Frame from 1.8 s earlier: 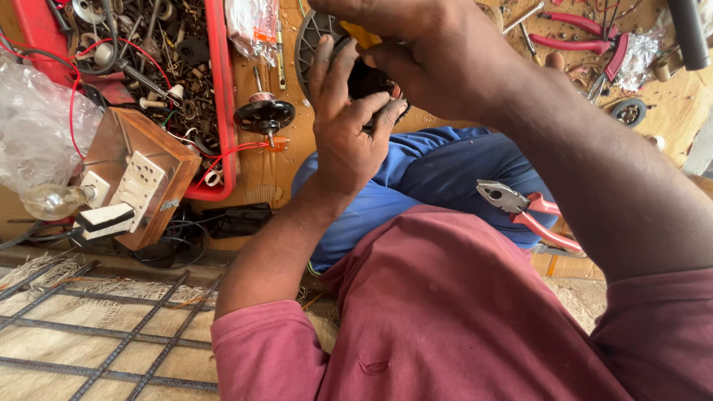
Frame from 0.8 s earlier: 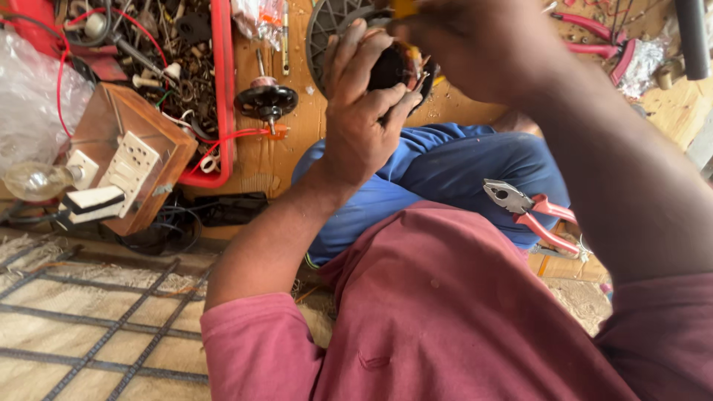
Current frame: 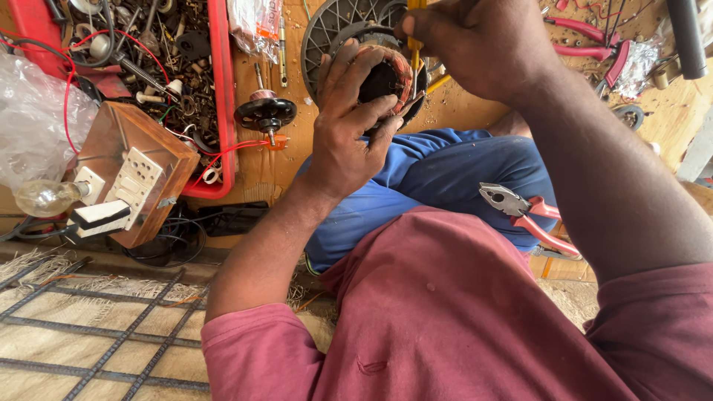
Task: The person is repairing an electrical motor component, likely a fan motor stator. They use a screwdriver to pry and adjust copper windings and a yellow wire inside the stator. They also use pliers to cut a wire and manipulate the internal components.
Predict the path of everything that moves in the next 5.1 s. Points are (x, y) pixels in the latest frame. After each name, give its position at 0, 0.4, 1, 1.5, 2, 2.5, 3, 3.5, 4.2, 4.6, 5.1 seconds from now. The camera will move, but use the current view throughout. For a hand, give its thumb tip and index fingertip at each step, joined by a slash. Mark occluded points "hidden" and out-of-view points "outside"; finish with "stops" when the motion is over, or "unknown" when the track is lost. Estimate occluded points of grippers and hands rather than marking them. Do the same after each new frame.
yellow-handled screwdriver: (416, 31) (442, 46) (441, 121) (448, 124) (436, 142) (494, 125) (462, 89) stops
left hand: (398, 118)/(397, 104) (391, 118)/(397, 103) (396, 115)/(397, 107) (396, 114)/(397, 109) (396, 128)/(400, 112) (377, 127)/(373, 122) (364, 127)/(362, 118) (363, 128)/(363, 126) (372, 122)/(366, 119) (336, 114)/(329, 113) (352, 117)/(345, 107)
right hand: (410, 22)/(433, 37) (449, 13)/(442, 20) (425, 118)/(417, 79) (425, 133)/(429, 116) (399, 144)/(408, 129) (473, 104)/(483, 80) (446, 98)/(467, 72) (408, 125)/(400, 105) (380, 126)/(377, 106) (354, 122)/(343, 109) (467, 62)/(468, 47)

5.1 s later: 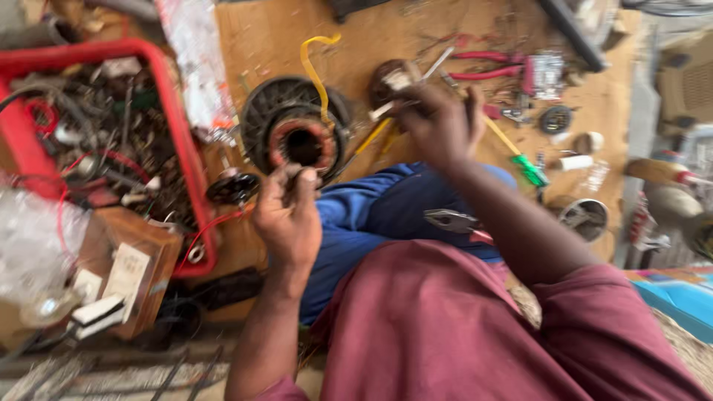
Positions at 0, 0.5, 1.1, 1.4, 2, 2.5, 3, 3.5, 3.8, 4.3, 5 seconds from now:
yellow-handled screwdriver: (389, 140) (406, 125) (441, 119) (398, 173) (375, 177) (362, 169) (364, 182) (346, 180) (340, 182) (347, 189) (346, 201)
left hand: (305, 175)/(298, 168) (315, 190)/(311, 177) (318, 199)/(314, 189) (323, 202)/(318, 188) (325, 199)/(322, 191) (326, 199)/(323, 190) (326, 199)/(323, 190) (329, 197)/(324, 182) (328, 198)/(324, 186) (326, 196)/(325, 188) (311, 203)/(311, 197)
right hand: (396, 106)/(393, 94) (404, 144)/(384, 135) (450, 144)/(453, 125) (420, 198)/(409, 175) (382, 195)/(376, 178) (389, 180)/(378, 168) (392, 197)/(382, 186) (377, 205)/(370, 188) (375, 212)/(365, 197) (372, 206)/(364, 197) (367, 217)/(358, 206)

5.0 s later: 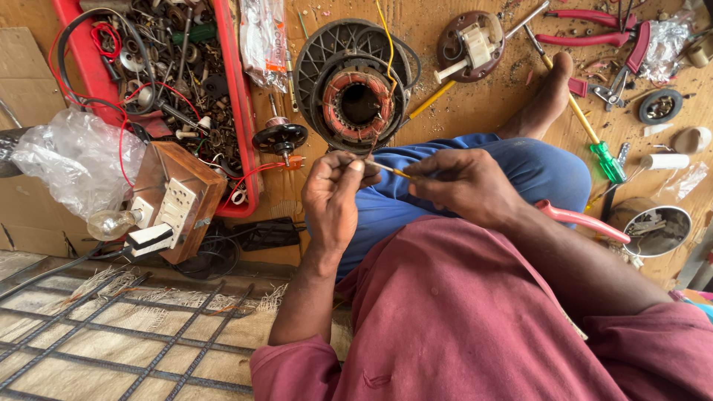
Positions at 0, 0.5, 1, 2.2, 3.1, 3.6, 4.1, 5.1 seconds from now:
yellow-handled screwdriver: (403, 174) (495, 107) (481, 72) stops
red-handled combination pliers: (546, 213) (546, 213) (540, 216) (436, 178) (435, 187) (435, 185) (436, 184) (458, 197)
short sleeved wire lead: (371, 149) (377, 148) (385, 147) (388, 142) (384, 147) (385, 148) (382, 150) (405, 160)
left hand: (355, 164)/(357, 158) (357, 175)/(346, 162) (385, 163)/(375, 148) (384, 154)/(383, 144) (380, 155)/(377, 147) (378, 156)/(379, 151) (375, 160)/(377, 155) (396, 175)/(396, 167)
right hand: (412, 187)/(404, 174) (500, 111)/(501, 87) (590, 234)/(604, 233) (504, 243)/(482, 227) (481, 251)/(484, 258) (493, 247)/(468, 245) (489, 244)/(478, 245) (504, 246)/(496, 239)

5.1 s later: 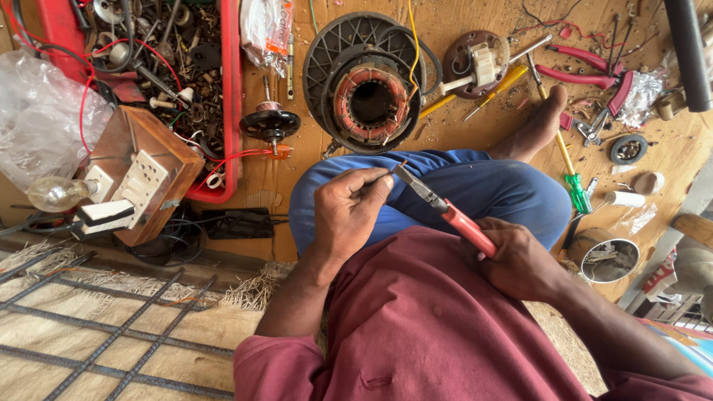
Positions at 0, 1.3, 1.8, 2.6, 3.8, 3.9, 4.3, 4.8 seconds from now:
red-handled combination pliers: (446, 209) (506, 254) (508, 249) (497, 246) stops
short sleeved wire lead: (398, 166) (545, 293) (501, 249) (404, 150) (410, 147) (410, 147) hidden hidden
left hand: (389, 180)/(389, 171) (384, 154)/(382, 146) (383, 152)/(382, 144) (390, 154)/(388, 146) (400, 152)/(401, 145) stops
right hand: (478, 261)/(471, 254) (541, 300)/(531, 280) (550, 276)/(551, 252) (410, 158)/(399, 138) (417, 155)/(414, 139) (415, 155)/(415, 141) (418, 152)/(418, 142) (418, 150)/(424, 149)

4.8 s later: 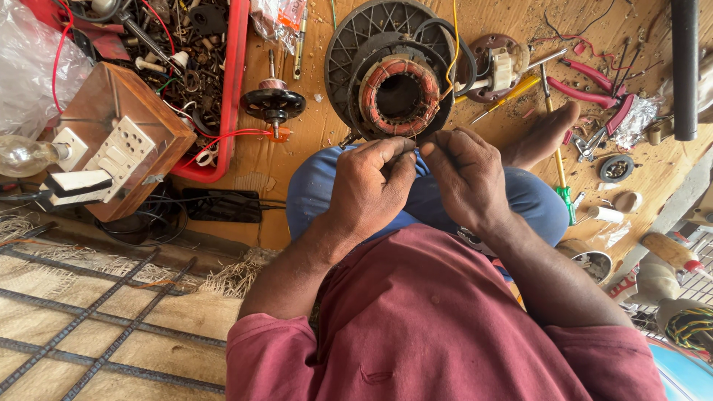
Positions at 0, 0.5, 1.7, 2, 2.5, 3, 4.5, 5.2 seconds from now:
left hand: (412, 154)/(413, 144) (413, 163)/(415, 153) (396, 169)/(388, 172) (404, 149)/(397, 142) (400, 127)/(402, 123) (402, 120)/(405, 126) (402, 153)/(407, 145) (403, 158)/(404, 146)
right hand: (427, 149)/(432, 148) (430, 153)/(426, 157) (467, 169)/(468, 156) (462, 169)/(464, 163) (446, 164)/(449, 156) (410, 151)/(416, 132) (411, 159)/(413, 142) (411, 161)/(413, 152)

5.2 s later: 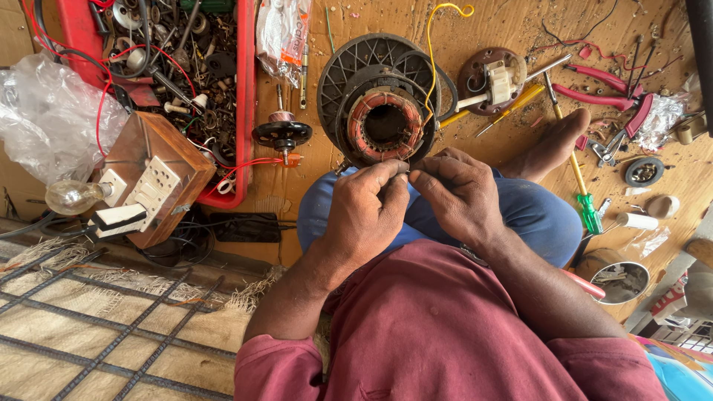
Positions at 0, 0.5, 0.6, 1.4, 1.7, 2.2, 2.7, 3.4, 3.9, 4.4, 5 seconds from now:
left hand: (403, 177)/(405, 165) (406, 182)/(408, 171) (408, 185)/(409, 174) (403, 189)/(404, 173) (414, 195)/(414, 166) (416, 200)/(414, 173) (417, 202)/(415, 169) (419, 167)/(410, 169) (409, 179)/(406, 186) (401, 129)/(388, 115) (389, 116)/(391, 112)
right hand: (415, 178)/(417, 169) (420, 173)/(418, 173) (421, 173)/(418, 176) (419, 186)/(422, 173) (423, 181)/(422, 175) (425, 183)/(422, 176) (424, 190)/(426, 181) (463, 176)/(465, 168) (466, 160)/(471, 151) (469, 168)/(481, 165) (481, 171)/(492, 169)

